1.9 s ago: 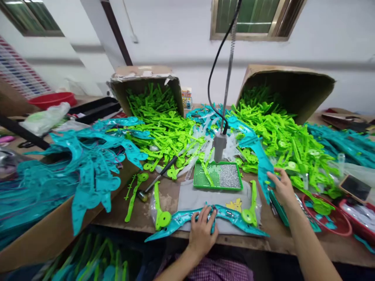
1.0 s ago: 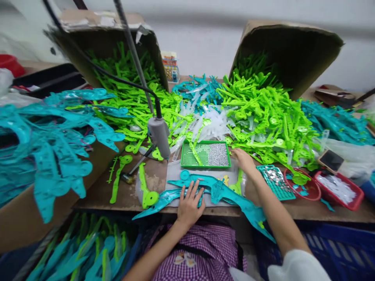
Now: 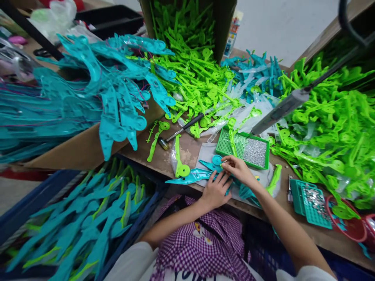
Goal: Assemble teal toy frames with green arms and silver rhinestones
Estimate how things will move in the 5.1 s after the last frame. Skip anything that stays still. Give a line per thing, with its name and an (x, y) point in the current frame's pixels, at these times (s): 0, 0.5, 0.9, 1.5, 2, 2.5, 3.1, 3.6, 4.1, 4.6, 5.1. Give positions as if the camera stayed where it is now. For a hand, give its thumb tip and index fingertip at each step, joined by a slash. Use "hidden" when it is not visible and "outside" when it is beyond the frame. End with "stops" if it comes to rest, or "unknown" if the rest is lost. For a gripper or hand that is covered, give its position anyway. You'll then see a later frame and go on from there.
teal toy frame cover half: (244, 190) (246, 179) (246, 177) (244, 176) (253, 188) (246, 185) (243, 182) (251, 175) (268, 192) (340, 197) (232, 163)
right hand: (222, 164)/(221, 163) (214, 163)/(217, 166) (211, 166)/(215, 168) (210, 166)/(214, 167) (226, 165)/(226, 158) (263, 205)/(267, 193) (254, 196)/(257, 186) (264, 192)/(269, 181) (310, 240)/(302, 221) (310, 239)/(303, 231) (259, 150)/(255, 148)

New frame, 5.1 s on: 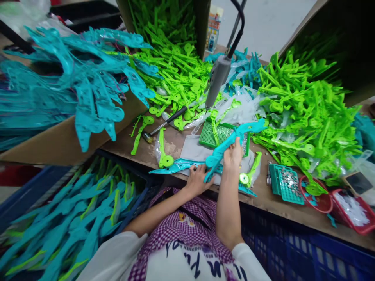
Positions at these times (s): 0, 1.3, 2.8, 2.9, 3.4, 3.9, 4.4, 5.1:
teal toy frame cover half: (218, 155) (212, 157) (210, 161) (210, 162) (210, 163) (210, 167) stops
left hand: (213, 178)/(213, 172) (213, 178)/(216, 168) (213, 179)/(214, 173) (212, 179)/(213, 174) (215, 184)/(213, 174) (217, 187)/(211, 181) (217, 187)/(210, 185) (175, 182)/(176, 178)
right hand: (237, 138)/(235, 138) (239, 135)/(233, 128) (221, 164)/(216, 153) (220, 165)/(215, 153) (221, 166)/(217, 154) (219, 174)/(216, 161) (217, 175)/(215, 161) (216, 172)/(211, 162)

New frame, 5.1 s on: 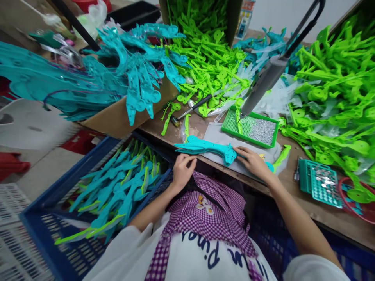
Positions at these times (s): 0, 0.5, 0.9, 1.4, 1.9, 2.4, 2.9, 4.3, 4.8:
grey corded electric screwdriver: (264, 85) (264, 85) (264, 85) (264, 85) (264, 85) (264, 85) (264, 85) (260, 94) (263, 113)
left hand: (197, 160)/(198, 157) (189, 150)/(189, 150) (191, 149)/(188, 150) (189, 148)/(187, 149) (174, 149)/(174, 147) (219, 153)/(222, 146) (219, 155)/(226, 147) stops
right hand: (237, 157)/(232, 148) (237, 157)/(232, 148) (237, 157)/(233, 148) (237, 157)/(233, 148) (237, 157)/(232, 148) (238, 157)/(233, 148) (240, 158)/(235, 148) (252, 99)/(248, 104) (252, 130)/(240, 127)

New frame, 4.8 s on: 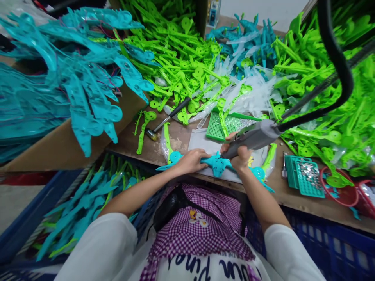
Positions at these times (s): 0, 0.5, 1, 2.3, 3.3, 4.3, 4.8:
grey corded electric screwdriver: (252, 138) (242, 135) (231, 134) (241, 143) (259, 88) (296, 88) (262, 161)
right hand: (241, 150)/(226, 142) (233, 143)/(223, 138) (224, 143)/(213, 137) (219, 147)/(218, 146) (247, 93)/(238, 99) (277, 104)/(256, 105) (249, 171)/(227, 159)

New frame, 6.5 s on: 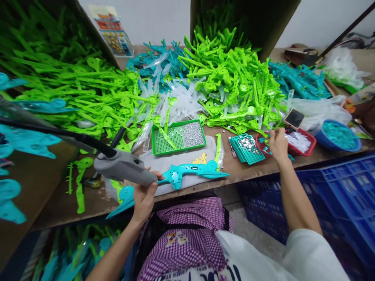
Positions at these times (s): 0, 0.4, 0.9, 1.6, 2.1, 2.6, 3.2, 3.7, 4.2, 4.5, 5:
grey corded electric screwdriver: (124, 169) (128, 133) (141, 127) (142, 137) (147, 137) (161, 136) (171, 125) (180, 109) (177, 107) (178, 105) (193, 139)
small teal battery cover: hidden (199, 159) (194, 165) (189, 170) stops
left hand: (157, 181)/(151, 170) (157, 153)/(150, 147) (159, 147)/(154, 144) (158, 154)/(154, 152) (161, 154)/(157, 151) (173, 161)/(170, 151) (167, 181)/(168, 172) (165, 184)/(168, 174) (162, 185)/(167, 175) (163, 185)/(167, 175) (167, 186)/(168, 174)
right hand: (269, 133)/(269, 132) (203, 159)/(202, 161) (195, 162)/(195, 165) (191, 169)/(192, 174) (195, 171)/(192, 166) (146, 158)/(149, 147) (163, 143)/(173, 143) (168, 112)/(171, 118) (167, 110)/(169, 115) (168, 108)/(170, 111) (181, 150)/(180, 147)

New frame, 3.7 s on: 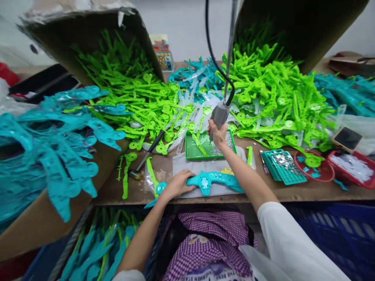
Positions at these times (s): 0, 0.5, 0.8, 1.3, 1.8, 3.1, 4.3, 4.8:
grey corded electric screwdriver: (219, 117) (214, 115) (216, 114) (233, 148) (228, 153) (219, 116) (253, 127) (248, 127)
left hand: (194, 187)/(197, 178) (191, 187)/(196, 178) (192, 187)/(196, 178) (196, 189)/(197, 177) (196, 188)/(197, 177) (196, 188)/(197, 177) (225, 174)/(225, 174) (224, 176)/(223, 176)
right hand: (208, 120)/(208, 125) (205, 117)/(205, 122) (207, 116)/(206, 118) (222, 157)/(217, 154) (215, 162)/(213, 163) (211, 119)/(208, 121) (238, 133)/(230, 132) (233, 134)/(229, 138)

